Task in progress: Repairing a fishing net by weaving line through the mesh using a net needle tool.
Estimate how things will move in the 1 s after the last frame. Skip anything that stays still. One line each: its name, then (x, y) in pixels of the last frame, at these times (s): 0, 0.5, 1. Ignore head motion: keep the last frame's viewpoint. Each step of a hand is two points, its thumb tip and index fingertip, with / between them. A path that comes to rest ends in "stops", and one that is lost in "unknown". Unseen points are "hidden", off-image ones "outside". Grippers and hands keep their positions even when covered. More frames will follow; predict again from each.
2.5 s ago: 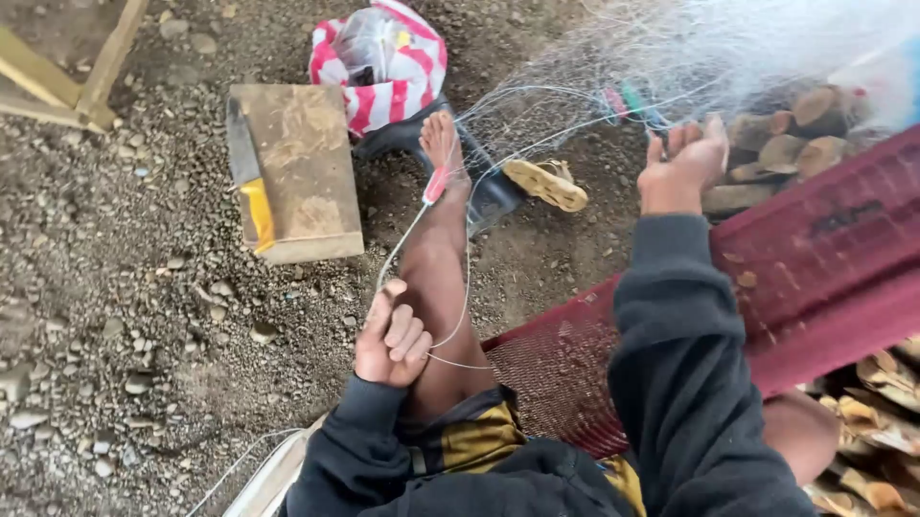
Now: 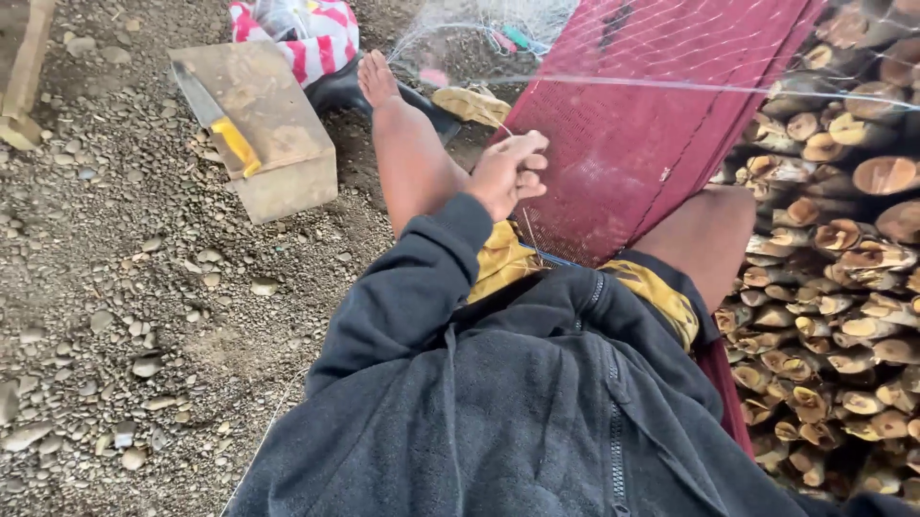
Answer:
pink net float: (433, 76) (440, 110) (440, 110)
thin white nylon line: (523, 215) (540, 148) (540, 148)
left hand: (544, 134)/(543, 139) (633, 184)/(647, 167) (823, 166)/(855, 172)

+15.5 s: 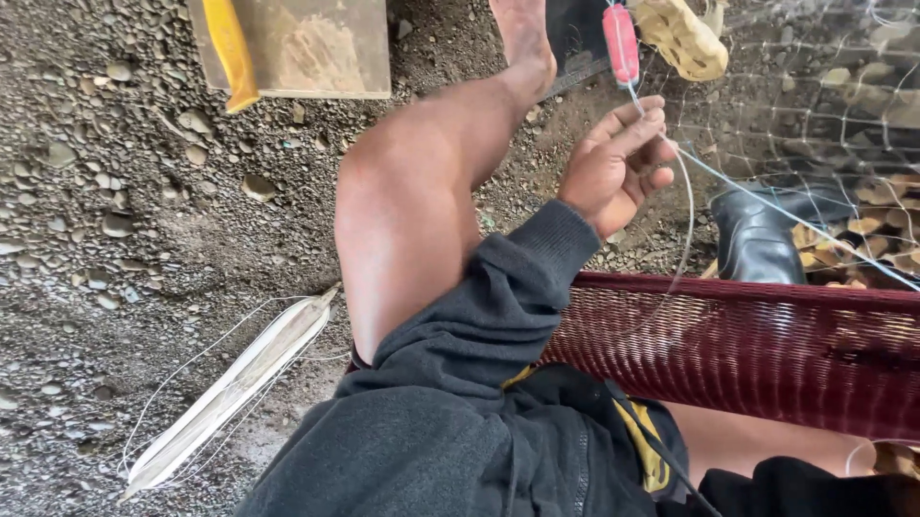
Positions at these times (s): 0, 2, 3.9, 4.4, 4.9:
clear mesh fishing net: (805, 101) (839, 116) outside outside (915, 186)
pink net float: (621, 43) (639, 46) (643, 13) (631, 11) (638, 14)
thin white nylon line: (690, 215) (758, 175) (721, 212) (692, 219) (716, 212)
left hand: (654, 115)/(656, 104) (665, 80)/(683, 71) (744, 126)/(738, 76) (701, 127)/(708, 78) (732, 155)/(720, 114)

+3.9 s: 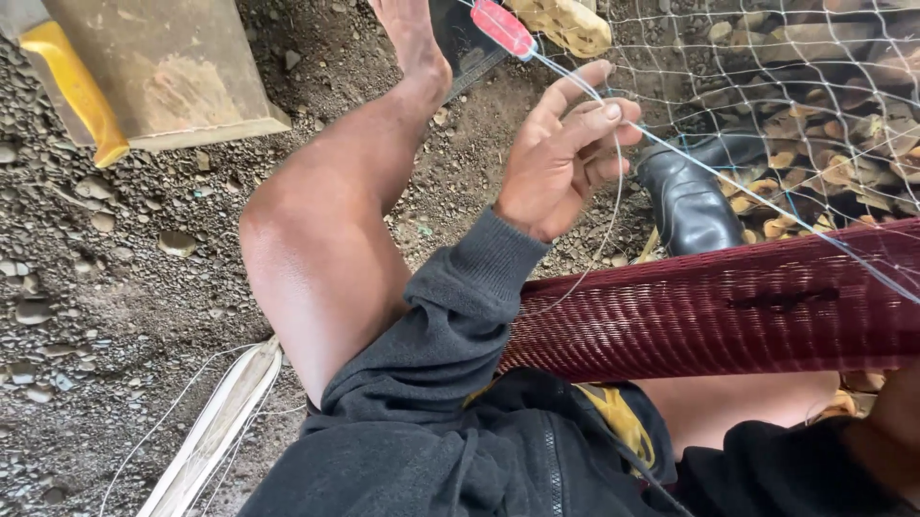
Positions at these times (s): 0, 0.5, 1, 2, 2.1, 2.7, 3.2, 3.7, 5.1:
clear mesh fishing net: (783, 101) (775, 118) (792, 135) (843, 199) (855, 215) (909, 282) (897, 270) (898, 266) (865, 282)
pink net float: (502, 29) (489, 29) (512, 29) (533, 63) (544, 76) (590, 118) (600, 125) (637, 129) (635, 117)
thin white nylon line: (620, 194) (595, 205) (617, 194) (612, 214) (609, 219) (670, 292) stops
left hand: (615, 112)/(605, 68) (579, 120)/(578, 75) (613, 140)/(603, 104) (686, 249)/(677, 183) (682, 250)/(670, 186) (686, 327)/(621, 229) (721, 327)/(730, 324) (691, 308)/(704, 315) (733, 391)/(729, 377)

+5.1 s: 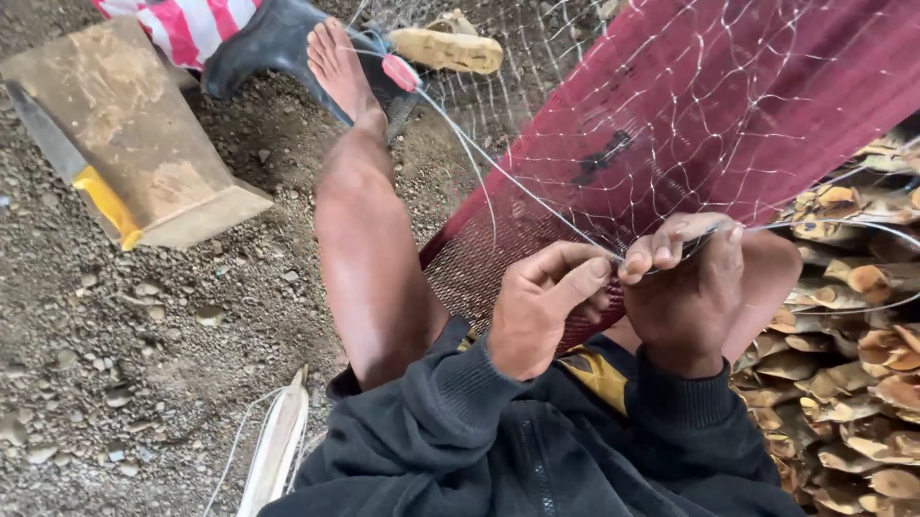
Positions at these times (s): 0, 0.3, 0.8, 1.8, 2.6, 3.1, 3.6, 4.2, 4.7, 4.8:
clear mesh fishing net: (661, 122) (664, 134) (647, 151) (531, 102) (703, 55) (720, 53) (694, 90) (528, 23) outside outside
pink net float: (401, 73) (417, 93) (422, 104) (310, 100) (357, 130) (412, 138) (419, 121) (341, 69) (288, 77) (314, 94)
thin white nylon line: (484, 194) (484, 194) (484, 194) (484, 194) (518, 211) (523, 238) (525, 234) (391, 210) (363, 223) (362, 232)
left hand: (602, 262)/(606, 255) (624, 273)/(630, 270) (604, 299)/(612, 301) (483, 307)/(481, 309) (529, 250)/(510, 232) (581, 307)/(592, 284) (603, 338)/(604, 337) (407, 196)/(427, 183) (337, 120)/(341, 111) (358, 167)/(359, 157)
right hand: (740, 232)/(684, 235) (747, 258)/(701, 260) (766, 241)/(712, 259) (472, 300)/(501, 304) (578, 257)/(579, 270) (628, 299)/(616, 305) (588, 289)/(574, 299) (433, 294)/(422, 299) (430, 330)/(419, 318) (423, 336)/(414, 330)

